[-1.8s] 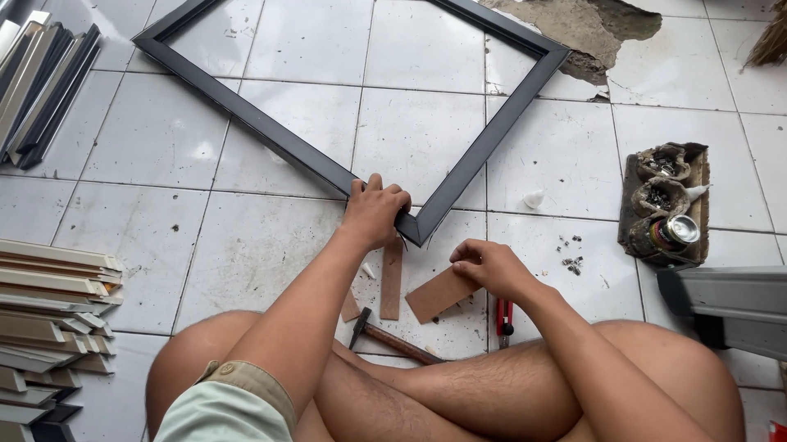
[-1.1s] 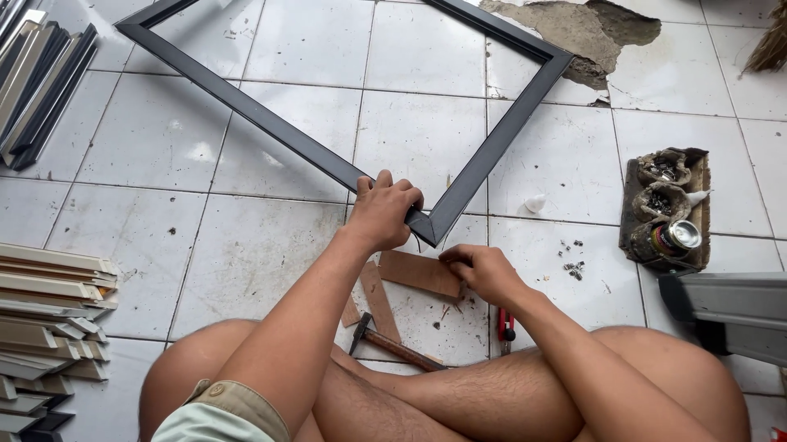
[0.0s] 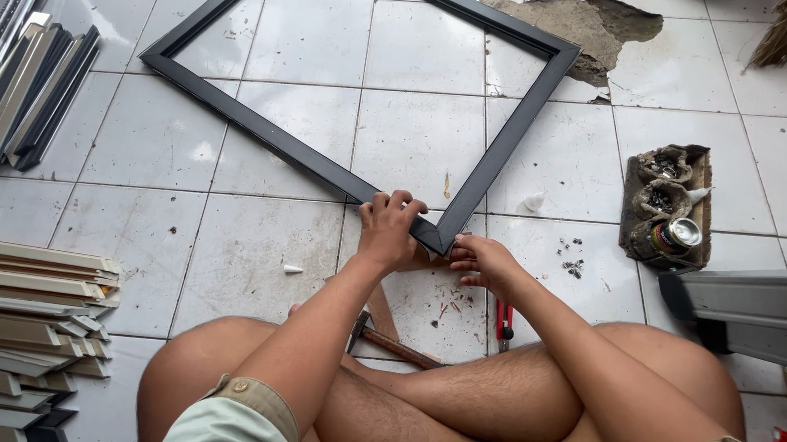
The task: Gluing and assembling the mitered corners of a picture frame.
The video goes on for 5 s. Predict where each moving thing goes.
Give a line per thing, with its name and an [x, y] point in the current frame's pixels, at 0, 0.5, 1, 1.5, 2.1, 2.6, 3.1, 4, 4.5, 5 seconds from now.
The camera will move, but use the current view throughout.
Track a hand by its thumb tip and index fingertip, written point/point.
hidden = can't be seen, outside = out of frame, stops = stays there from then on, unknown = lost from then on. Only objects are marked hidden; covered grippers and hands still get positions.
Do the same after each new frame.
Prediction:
wide brown board piece: [430, 257] [426, 261] [419, 253] [415, 250] [430, 257] [420, 257] [421, 257] [444, 244] [447, 251] [442, 254]
left hand: [401, 237]/[418, 215] [417, 260]/[405, 247] [417, 304]/[416, 259] [429, 304]/[419, 258] [437, 287]/[429, 248] [425, 302]/[417, 260] [425, 301]/[409, 258] [414, 316]/[408, 258] [411, 315]/[412, 262] [418, 286]/[416, 251]
right hand: [460, 237]/[457, 243] [453, 237]/[447, 246] [457, 235]/[447, 247] [462, 225]/[444, 242] [490, 203]/[460, 228] [466, 214]/[447, 237] [462, 223]/[448, 245] [492, 228]/[497, 235] [468, 256]/[483, 235] [606, 202]/[607, 212]

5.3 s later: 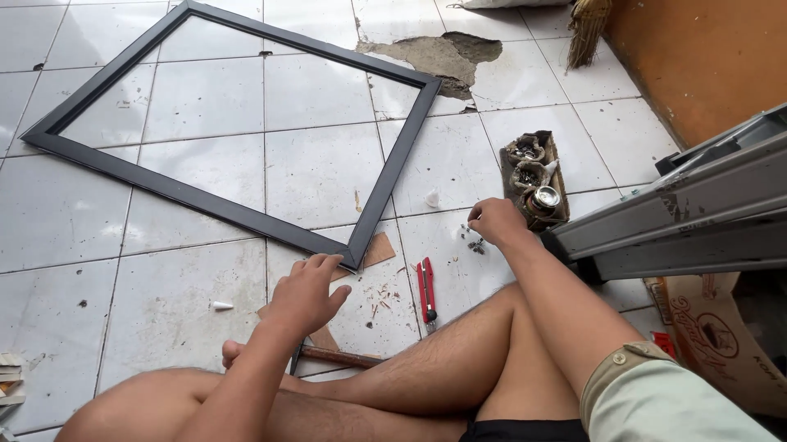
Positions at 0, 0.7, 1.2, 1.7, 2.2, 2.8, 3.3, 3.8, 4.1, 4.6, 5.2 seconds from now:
wooden-handled hammer: [334, 356] [334, 356] [334, 356] [334, 356] [307, 337] [376, 235] [393, 248] [368, 250] [366, 245] [366, 254] [364, 255]
left hand: [343, 288]/[338, 259] [345, 295]/[339, 266] [342, 289]/[335, 260] [339, 282]/[328, 269] [276, 326]/[282, 316] [324, 281]/[319, 265] [348, 283]/[350, 251] [347, 283]/[352, 252] [348, 286]/[352, 254] stops
right hand: [476, 224]/[474, 223] [458, 220]/[457, 217] [356, 235]/[352, 231] [357, 238]/[352, 231] [321, 346]/[319, 330] [368, 241]/[368, 228] [388, 248]/[389, 236] [373, 247]/[358, 222] [369, 243]/[355, 218] [369, 249]/[354, 228] [367, 245]/[354, 221]

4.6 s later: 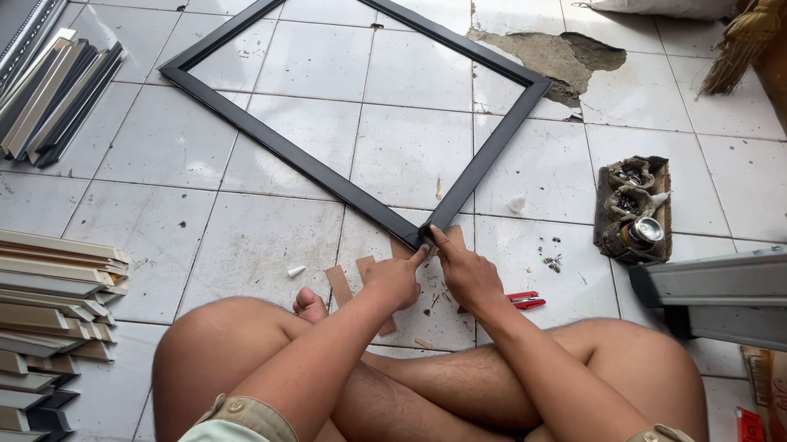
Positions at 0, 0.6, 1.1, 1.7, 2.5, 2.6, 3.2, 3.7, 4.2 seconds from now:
wooden-handled hammer: [444, 255] [443, 256] [446, 244] [447, 246] [489, 252] [503, 266] [494, 293] stops
left hand: [413, 284]/[420, 252] [412, 284]/[419, 253] [413, 285]/[419, 254] [413, 286]/[419, 255] [411, 284]/[417, 253] [410, 280]/[416, 254] [415, 268]/[407, 276] [400, 262]/[399, 240] [403, 256]/[397, 231]
right hand: [445, 250]/[432, 226] [444, 246]/[435, 220] [444, 242]/[438, 214] [444, 247]/[437, 220] [474, 251]/[468, 239] [486, 270]/[480, 258] [553, 261]/[552, 253] [474, 234]/[474, 230] [425, 239]/[422, 234]

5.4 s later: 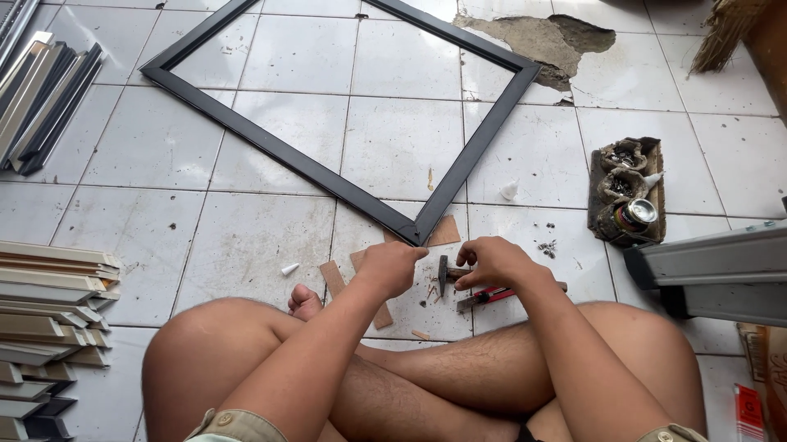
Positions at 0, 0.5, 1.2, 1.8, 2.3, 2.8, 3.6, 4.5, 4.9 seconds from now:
wooden-handled hammer: [489, 276] [486, 254] [450, 253] [451, 234] [442, 257] [442, 244] [441, 247] [489, 280] [462, 299]
left hand: [406, 264]/[420, 247] [399, 269]/[421, 249] [401, 269]/[422, 244] [399, 275]/[419, 249] [398, 274]/[419, 249] [398, 275]/[416, 250] [398, 275]/[417, 250] [403, 252]/[404, 252] [406, 250]/[399, 259]
right hand: [461, 287]/[463, 268] [462, 249]/[455, 231] [448, 248]/[437, 225] [448, 239]/[440, 208] [441, 251]/[428, 225] [442, 245]/[435, 217] [440, 248]/[432, 223] [470, 283]/[463, 275] [510, 251]/[506, 243]

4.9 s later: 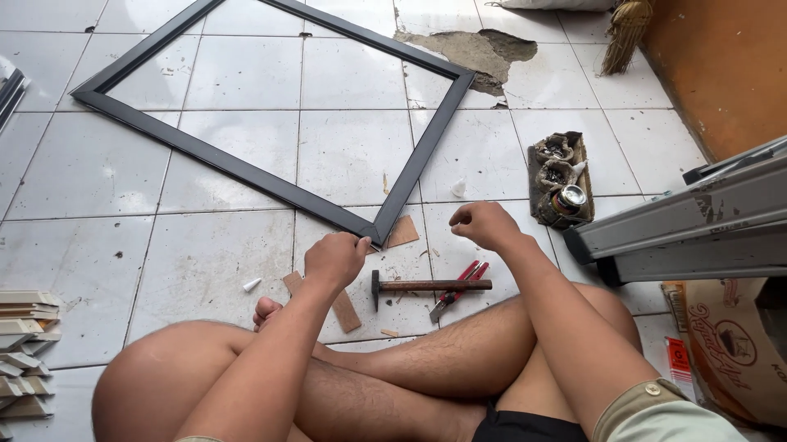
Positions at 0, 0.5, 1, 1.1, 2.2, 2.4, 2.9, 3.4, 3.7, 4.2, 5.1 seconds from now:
left hand: [359, 241]/[354, 251] [358, 250]/[353, 248] [364, 258]/[355, 225] [365, 260]/[355, 225] stops
right hand: [458, 233]/[454, 226] [488, 224]/[487, 216] [398, 218]/[396, 214] [389, 219]/[386, 216] [379, 227]/[376, 215] stops

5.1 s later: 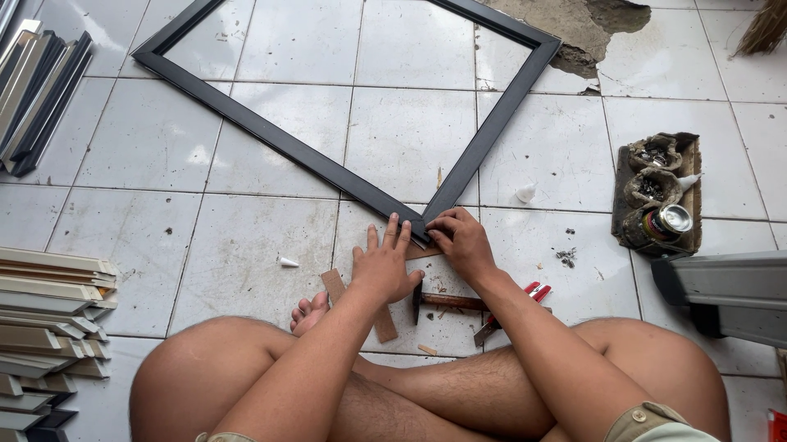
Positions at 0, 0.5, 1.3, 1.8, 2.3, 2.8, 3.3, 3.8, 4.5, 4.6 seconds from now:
wooden-handled hammer: [465, 302] [465, 302] [483, 255] [451, 247] [451, 239] [450, 245] stops
right hand: [432, 233]/[429, 228] [442, 224]/[443, 216] [469, 250]/[466, 239] [446, 238]/[442, 223] [444, 236]/[440, 222] [442, 237]/[442, 230] [441, 238]/[442, 233] [439, 236]/[442, 234] [436, 241]/[441, 241] [435, 240]/[440, 241]

